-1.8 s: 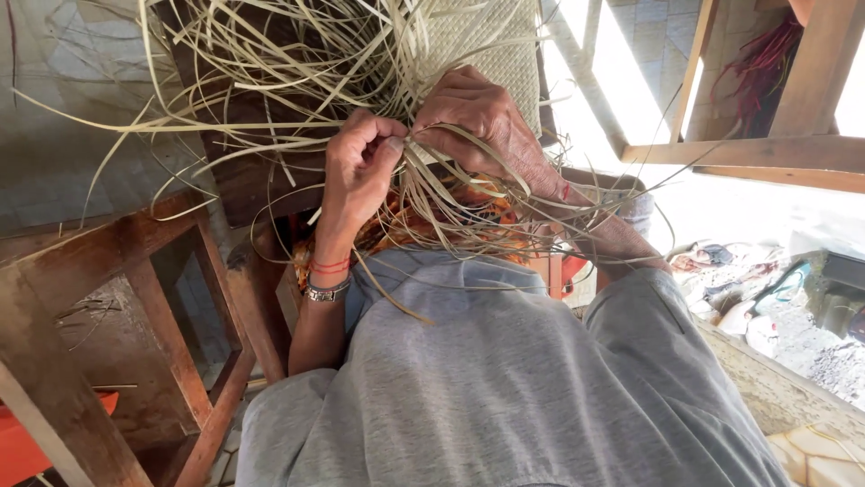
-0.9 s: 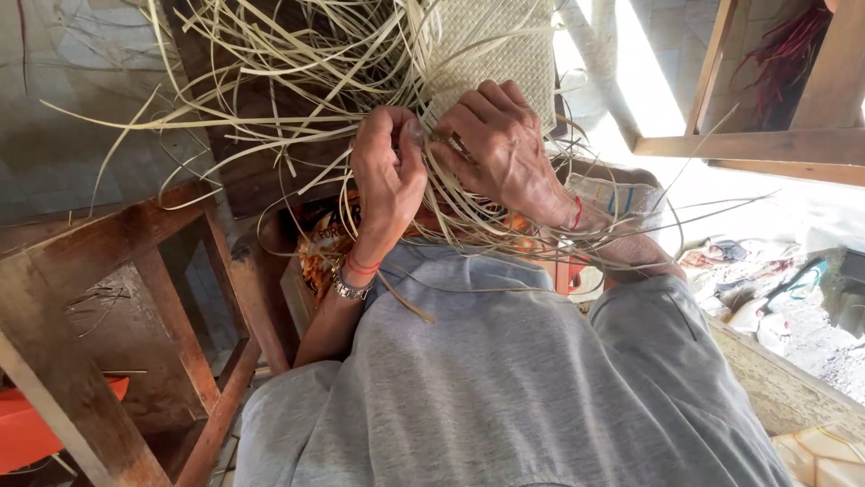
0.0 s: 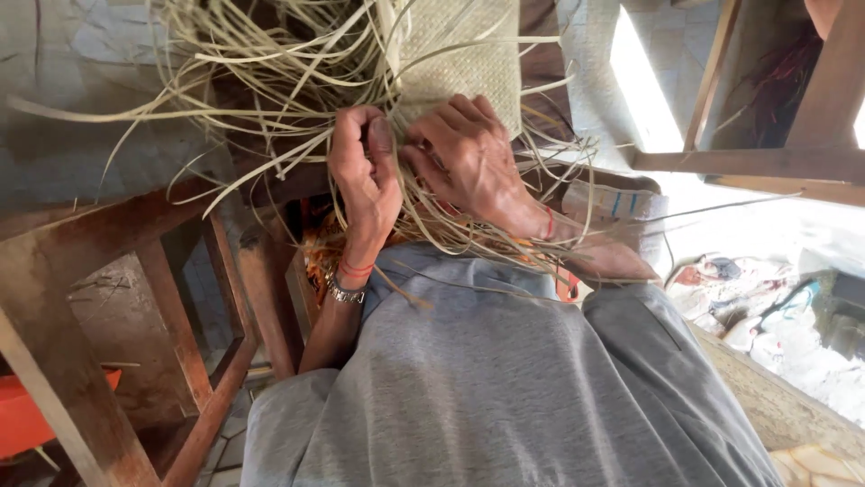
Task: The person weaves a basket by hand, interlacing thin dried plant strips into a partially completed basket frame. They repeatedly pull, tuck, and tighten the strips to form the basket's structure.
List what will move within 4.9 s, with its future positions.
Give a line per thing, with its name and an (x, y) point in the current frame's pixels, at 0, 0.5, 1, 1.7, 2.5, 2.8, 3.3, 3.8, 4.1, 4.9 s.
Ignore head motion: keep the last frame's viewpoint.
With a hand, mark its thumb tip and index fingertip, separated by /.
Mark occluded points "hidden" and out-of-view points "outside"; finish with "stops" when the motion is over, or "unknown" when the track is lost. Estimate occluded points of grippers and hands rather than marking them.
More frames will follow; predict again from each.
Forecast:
partly woven basket with loose strips: (439, 61) (427, 87) (437, 99) (418, 80) (435, 91) (431, 73) (443, 69) (442, 85) (447, 94) (444, 82)
left hand: (369, 120)/(383, 119) (377, 141)/(385, 138) (383, 148)/(388, 152) (394, 150)/(396, 141) (392, 143)/(395, 145) (393, 145)/(395, 145) (392, 151)/(396, 149) (396, 142)/(400, 144) (398, 142)/(401, 145) (392, 156)/(392, 156)
right hand: (405, 147)/(415, 142) (413, 160)/(423, 165) (417, 167)/(428, 174) (376, 127)/(394, 155) (425, 137)/(424, 136) (390, 129)/(384, 131) (384, 145)/(386, 138) (431, 169)/(440, 196) (563, 172)/(552, 167) (383, 146)/(392, 147)

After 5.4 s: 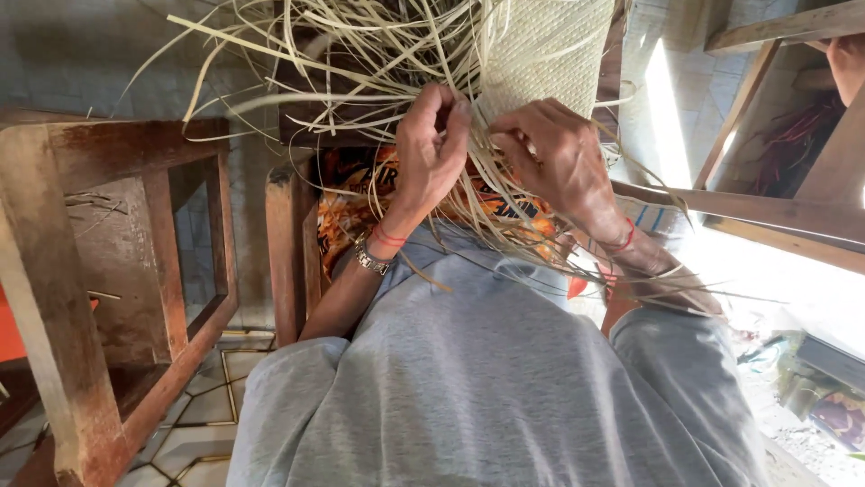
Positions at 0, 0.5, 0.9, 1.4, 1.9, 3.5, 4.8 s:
partly woven basket with loose strips: (527, 61) (503, 45) (473, 87) (466, 90) (481, 67) (499, 59) (493, 70)
left hand: (462, 107)/(462, 117) (440, 79)/(445, 88) (431, 68)/(433, 67) (417, 70)/(417, 74) (422, 74)/(425, 81) (445, 99)/(447, 91) (436, 101)/(424, 131)
right hand: (490, 133)/(495, 132) (467, 110)/(485, 117) (435, 46)/(447, 69) (451, 49)/(450, 45) (447, 140)/(461, 156) (456, 85)/(474, 80) (672, 40)/(629, 50)

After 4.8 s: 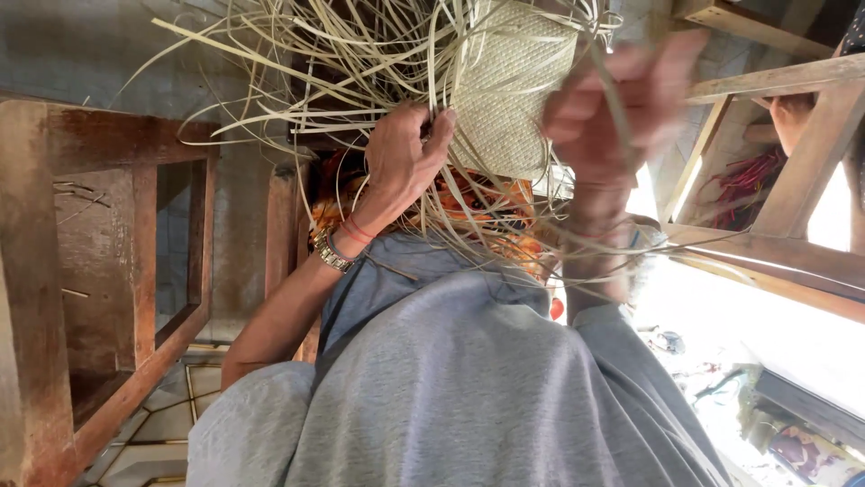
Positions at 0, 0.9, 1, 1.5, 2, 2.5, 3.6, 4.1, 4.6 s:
partly woven basket with loose strips: (500, 88) (511, 62) (514, 62) (514, 64) (516, 65) (526, 40) (513, 37) outside (506, 16)
left hand: (447, 111)/(433, 139) (449, 112)/(445, 104) (450, 113)/(445, 108) (454, 119)/(449, 126) (463, 120)/(445, 126) (454, 95)/(456, 113) (471, 66)/(457, 89) (459, 47)/(458, 67) (451, 67)/(442, 83)
right hand: (663, 63)/(631, 66) (462, 96)/(459, 93) (463, 96)/(459, 100) (445, 114)/(462, 109) (455, 133)/(471, 127) (467, 95)/(470, 108) (611, 47)/(589, 68) (589, 67)/(580, 73) (583, 61)/(573, 69)

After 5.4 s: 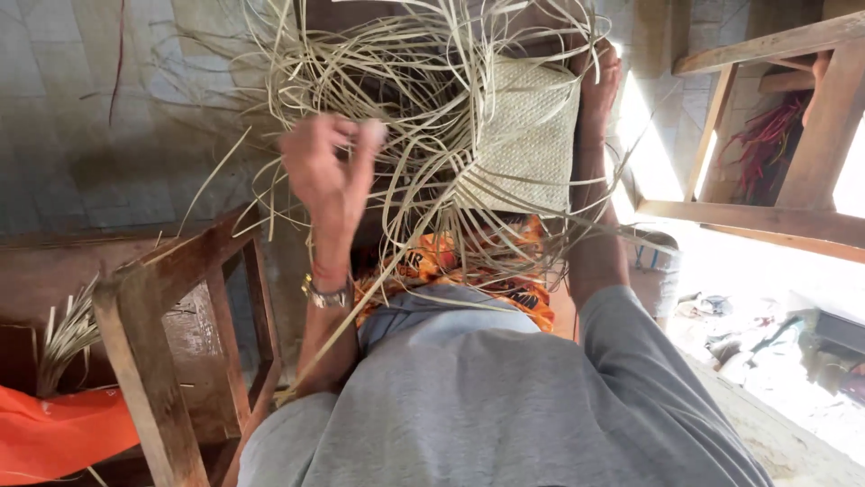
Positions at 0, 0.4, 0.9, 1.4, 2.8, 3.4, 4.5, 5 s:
partly woven basket with loose strips: (514, 135) (509, 128) (493, 108) (485, 87) (490, 91) (497, 87) (504, 89) (496, 98)
dark wooden board: (439, 108) (444, 106) (419, 88) (409, 77) (406, 76) (411, 77) (419, 77) (417, 96)
left hand: (384, 131)/(361, 137) (332, 94)/(312, 122) (311, 94)/(294, 112) (299, 90)/(286, 111) (307, 94)/(290, 103) (317, 87)/(283, 80) (324, 69)/(278, 83) (297, 82)/(282, 98)
right hand: (594, 53)/(596, 43) (581, 49)/(593, 57) (561, 29)/(584, 23) (544, 4)/outside (542, 7)/(563, 5) (554, 6)/(566, 6) (547, 5)/(566, 5) (557, 5)/(569, 15)

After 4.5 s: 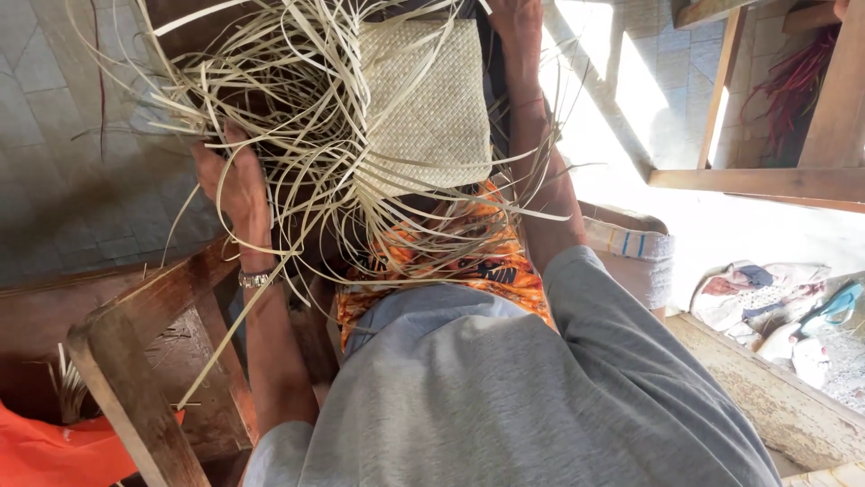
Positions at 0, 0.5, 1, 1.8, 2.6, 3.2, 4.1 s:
partly woven basket with loose strips: (416, 106) (411, 116) (458, 117) (481, 154) (484, 158) (456, 208) (439, 194)
dark wooden board: (345, 97) (344, 116) (395, 121) (433, 125) (431, 128) (415, 145) (415, 145)
left hand: (231, 110)/(195, 128) (221, 121)/(216, 137) (267, 104)/(253, 122) (318, 74)/(276, 78) (317, 78)/(293, 94) (135, 247)/(143, 234) (352, 191)/(316, 178)
right hand: outside outside/(506, 2) (547, 16)/(551, 33) (582, 78)/(583, 98) (584, 73)/(590, 80) (624, 70)/(637, 57) (421, 181)/(418, 171)

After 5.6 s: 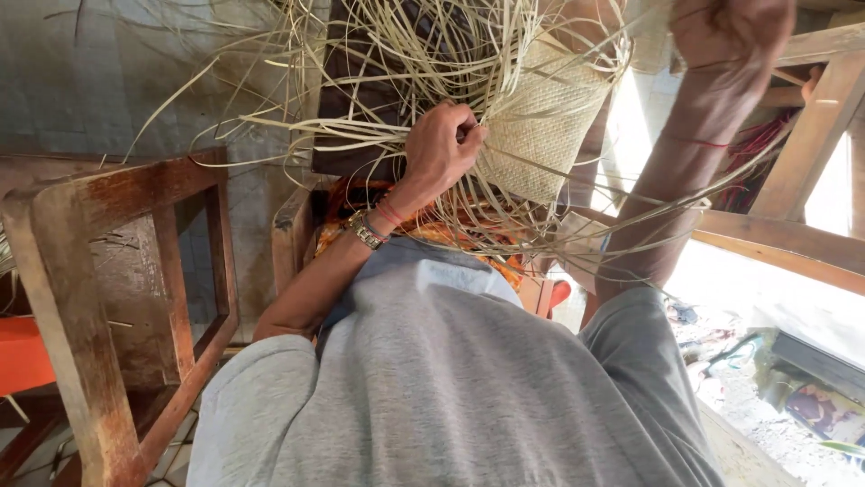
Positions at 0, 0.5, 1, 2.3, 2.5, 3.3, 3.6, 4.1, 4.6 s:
partly woven basket with loose strips: (534, 115) (534, 120) (540, 113) (578, 99) (581, 98) (571, 112) (554, 107) (545, 121) (531, 115)
left hand: (482, 128)/(471, 135) (480, 126)/(454, 141) (474, 137)/(453, 141) (464, 125)/(466, 120) (451, 115)/(455, 113) (88, 56)/(90, 50) (424, 116)/(433, 116) (468, 145)/(466, 156) (463, 125)/(463, 140)

